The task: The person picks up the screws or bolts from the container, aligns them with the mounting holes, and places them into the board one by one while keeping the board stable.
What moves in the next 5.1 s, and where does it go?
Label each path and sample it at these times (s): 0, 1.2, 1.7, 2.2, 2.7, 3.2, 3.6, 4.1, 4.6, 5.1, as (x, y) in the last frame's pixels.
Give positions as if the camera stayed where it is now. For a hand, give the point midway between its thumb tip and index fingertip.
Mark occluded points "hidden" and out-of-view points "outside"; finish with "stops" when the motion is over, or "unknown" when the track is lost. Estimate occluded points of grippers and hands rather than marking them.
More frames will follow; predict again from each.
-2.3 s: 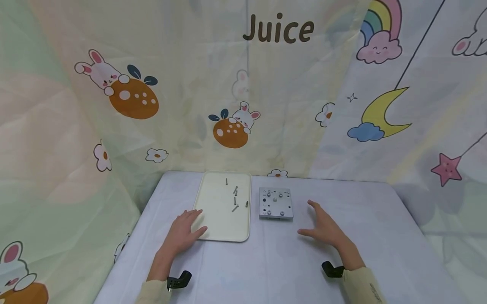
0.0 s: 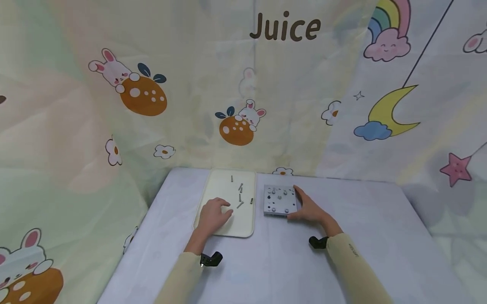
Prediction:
small silver screw: (240, 205) (241, 201) (243, 198) (252, 196) (265, 195) (271, 192) (273, 192) (274, 195) stops
left hand: (232, 209) (245, 204) (246, 202) (253, 198) (265, 195) (273, 195) stops

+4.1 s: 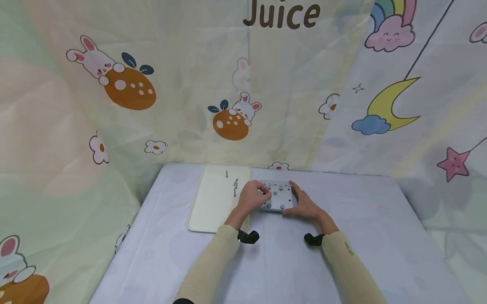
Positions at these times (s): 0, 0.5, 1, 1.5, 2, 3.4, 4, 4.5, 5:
short dark screw: (247, 197) (247, 197) (247, 197) (247, 197) (247, 197) (247, 197) (246, 196) (248, 195) (252, 185)
left hand: (271, 194) (272, 195) (271, 194) (268, 198) (261, 200) (245, 199) (245, 200) (246, 197) (252, 186)

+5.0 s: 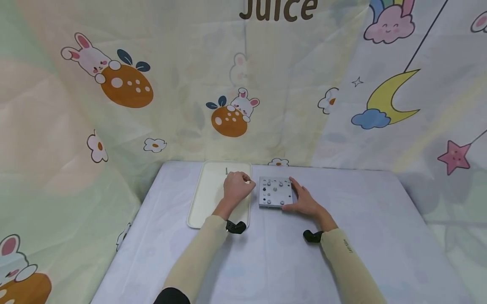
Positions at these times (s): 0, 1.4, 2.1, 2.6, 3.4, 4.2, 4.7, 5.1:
short dark screw: (252, 182) (267, 179) (266, 180) (266, 180) (265, 181) hidden hidden hidden
left hand: (252, 183) (266, 180) (265, 180) (265, 179) (265, 180) (239, 185) (232, 191) (234, 191)

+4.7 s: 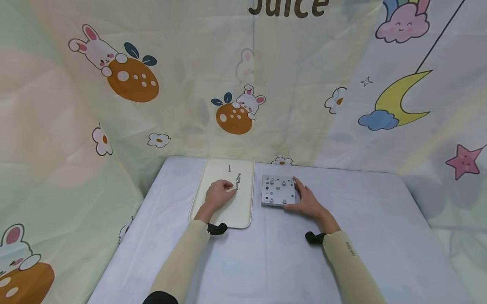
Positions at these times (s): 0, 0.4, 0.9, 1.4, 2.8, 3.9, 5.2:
small silver screw: (237, 187) (236, 186) (233, 186) (234, 186) (261, 190) (262, 191) hidden
left hand: (236, 189) (237, 189) (233, 189) (234, 188) (261, 191) (262, 193) (237, 194)

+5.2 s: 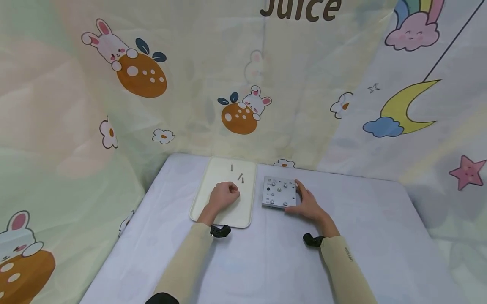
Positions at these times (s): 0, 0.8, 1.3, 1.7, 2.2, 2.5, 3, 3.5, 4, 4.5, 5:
small silver screw: (243, 180) (243, 180) (244, 180) (243, 179) (239, 180) (242, 179) (254, 178) (268, 176) (281, 177) (281, 180) (282, 183)
left hand: (239, 193) (245, 183) (245, 183) (242, 184) (241, 183) (243, 181) (254, 179) (267, 177) (280, 177) (281, 178) (283, 180)

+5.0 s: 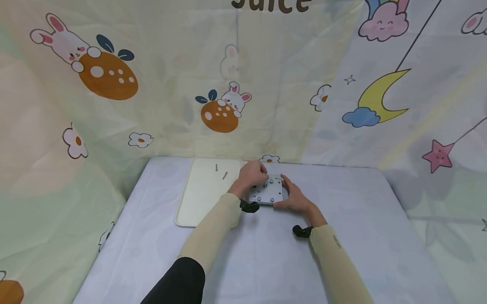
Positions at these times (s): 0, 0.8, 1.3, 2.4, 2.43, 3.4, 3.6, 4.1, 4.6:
small silver screw: (224, 176) (224, 176) hidden (223, 173) (223, 173) (226, 171) (228, 171) (243, 179) (258, 182)
left hand: (267, 176) (268, 175) (239, 181) (226, 175) (226, 175) (231, 171) (233, 172) (245, 177) (260, 183)

